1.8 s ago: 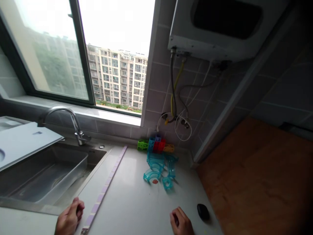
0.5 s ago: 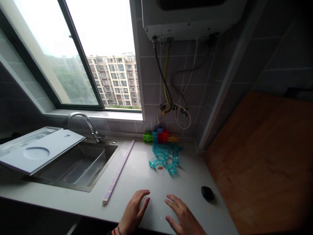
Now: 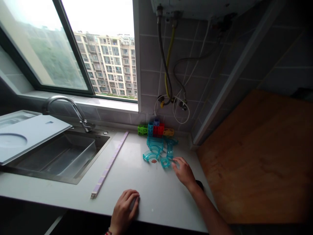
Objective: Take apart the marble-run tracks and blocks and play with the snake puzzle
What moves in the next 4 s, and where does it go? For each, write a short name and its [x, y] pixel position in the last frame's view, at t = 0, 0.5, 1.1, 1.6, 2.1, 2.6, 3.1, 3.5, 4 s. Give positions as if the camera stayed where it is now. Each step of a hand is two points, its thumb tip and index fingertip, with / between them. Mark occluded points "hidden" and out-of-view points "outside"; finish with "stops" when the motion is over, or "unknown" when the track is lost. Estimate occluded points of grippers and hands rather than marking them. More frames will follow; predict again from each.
teal S-shaped track piece: [171, 149] [171, 149] [173, 147] [169, 168] [150, 192] [152, 198] [148, 204] [170, 189] [180, 165]
teal S-shaped track piece: [168, 149] [168, 149] [170, 149] [165, 169] [145, 193] [146, 199] [137, 206] [127, 201] [131, 201]
left hand: [138, 199]/[140, 198] [137, 201]/[141, 199] [137, 202]/[141, 200] [137, 202]/[140, 197] [145, 201]/[149, 199] [148, 209]/[147, 208] [142, 213]/[141, 211] [133, 206]/[130, 209] [135, 211]/[132, 213]
right hand: [174, 164]/[172, 160] [167, 153]/[173, 147] [173, 152]/[176, 150] [173, 175]/[174, 169] [154, 209]/[152, 194] [155, 216]/[154, 200] [151, 225]/[154, 204] [169, 200]/[173, 189] [175, 172]/[181, 166]

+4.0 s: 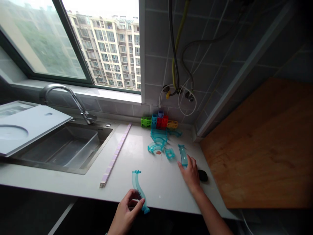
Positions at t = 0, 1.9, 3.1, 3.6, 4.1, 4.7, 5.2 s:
teal S-shaped track piece: [183, 156] [195, 156] stops
teal S-shaped track piece: [139, 190] hidden [180, 153] stops
teal curved track piece: [156, 146] [156, 146] [156, 146] [155, 141] [171, 169] [176, 172] [179, 172]
teal curved track piece: [157, 149] [157, 149] [157, 149] [155, 144] [168, 171] [173, 173] [174, 174]
right hand: [179, 163]/[185, 156] [180, 186]/[179, 192] [178, 183]/[179, 190] [177, 185]/[177, 188] [173, 185]/[177, 179] [176, 183]/[179, 177] [180, 183]/[184, 179]

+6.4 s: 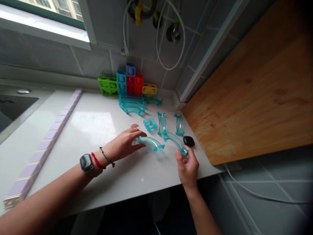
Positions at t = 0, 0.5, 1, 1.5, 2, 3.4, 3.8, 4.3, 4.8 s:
teal curved track piece: [176, 140] [171, 141] [117, 125] [112, 135] stops
teal curved track piece: [151, 142] [129, 109] [84, 103] [117, 115] [139, 113] [123, 125] stops
left hand: [145, 144]/[147, 138] [127, 114]/[131, 114] [101, 99]/[96, 98] [133, 120]/[130, 112] [130, 121]/[124, 108] [124, 120]/[126, 119] [121, 122]/[125, 119] [121, 130]/[126, 123] [119, 129]/[123, 126]
right hand: [177, 151]/[182, 146] [174, 152]/[179, 147] [127, 133]/[131, 127] [143, 118]/[136, 122] [153, 114]/[150, 119] [130, 132]/[131, 136] [130, 136]/[131, 139] [129, 135]/[130, 134] [128, 132]/[129, 134]

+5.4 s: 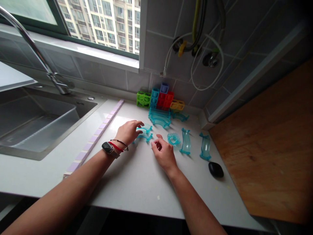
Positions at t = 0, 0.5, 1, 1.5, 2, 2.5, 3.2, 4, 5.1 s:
teal curved track piece: [143, 135] [143, 135] [135, 136] stops
teal curved track piece: [159, 121] [159, 121] [159, 121] [159, 121] [159, 121] [159, 119] [164, 135] [160, 132] [163, 135]
teal curved track piece: [160, 117] [160, 117] [160, 117] [160, 117] [160, 117] [160, 115] [170, 134] stops
left hand: [142, 131]/[144, 127] [143, 131]/[146, 126] [169, 153]/[171, 133] [169, 187]/[176, 139] [164, 147]/[162, 125] [164, 148]/[169, 139] [163, 140]/[161, 130] [160, 136]/[165, 139] [163, 138]/[165, 142]
right hand: [153, 143]/[152, 146] [152, 142]/[152, 147] [164, 138]/[157, 143] [155, 143]/[167, 124] [153, 115]/[154, 119] [165, 118]/[164, 119] [168, 141]/[169, 142] [173, 139]/[174, 141] [173, 139]/[173, 142]

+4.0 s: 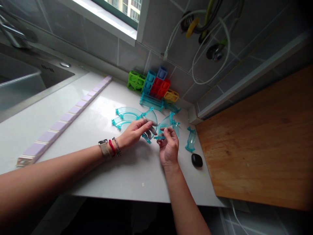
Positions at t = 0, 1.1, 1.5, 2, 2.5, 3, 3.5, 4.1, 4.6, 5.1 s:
teal curved track piece: [151, 121] [153, 123] [154, 124] [156, 129] [160, 129] [154, 126] [143, 129] [138, 133] [136, 140] [140, 146]
teal curved track piece: [165, 124] [163, 125] [168, 122] [178, 123] [177, 123] [169, 122] [168, 127] [156, 128] [159, 127] [155, 131]
left hand: [153, 123]/[156, 127] [155, 126]/[155, 131] [157, 127]/[156, 131] [157, 127]/[156, 135] [157, 127]/[152, 135] [155, 125]/[149, 128] [155, 130]/[155, 118] [143, 112]/[154, 121] [146, 117]/[155, 132] [156, 139]/[162, 127]
right hand: [165, 129]/[166, 131] [165, 129]/[164, 131] [171, 131]/[169, 131] [177, 131]/[174, 131] [176, 130]/[174, 131] [168, 128]/[173, 130] [176, 129]/[168, 129] [167, 129]/[172, 131] [171, 128]/[167, 129] [163, 129]/[164, 131]

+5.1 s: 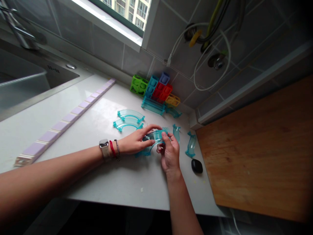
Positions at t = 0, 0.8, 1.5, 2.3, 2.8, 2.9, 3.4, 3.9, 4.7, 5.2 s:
teal curved track piece: [144, 149] [152, 141] [157, 135] [184, 133] stops
teal curved track piece: [158, 135] [156, 135] [161, 133] [186, 130] stops
teal straight track piece: [153, 108] [153, 108] [153, 108] [153, 108] [153, 108] [153, 108] [153, 111] [162, 126] [156, 133] [157, 139]
teal straight track piece: [154, 104] [154, 104] [154, 104] [154, 104] [154, 104] [154, 104] [154, 107] [168, 124] [193, 168] [195, 172]
left hand: [157, 143]/[163, 131] [158, 131]/[155, 123] [154, 125]/[156, 122] [153, 137]/[156, 139] [153, 138]/[156, 140] [153, 138]/[156, 140] [153, 137]/[156, 140] [159, 143]/[158, 129] [156, 142]/[159, 130] [156, 145]/[163, 134]
right hand: [164, 133]/[165, 135] [158, 133]/[158, 136] [162, 133]/[162, 132] [185, 124]/[188, 123] [170, 113]/[172, 111] [162, 111]/[163, 108] [159, 108]/[161, 106] [170, 132]/[171, 133] [190, 176]/[190, 188] [190, 177]/[190, 186]

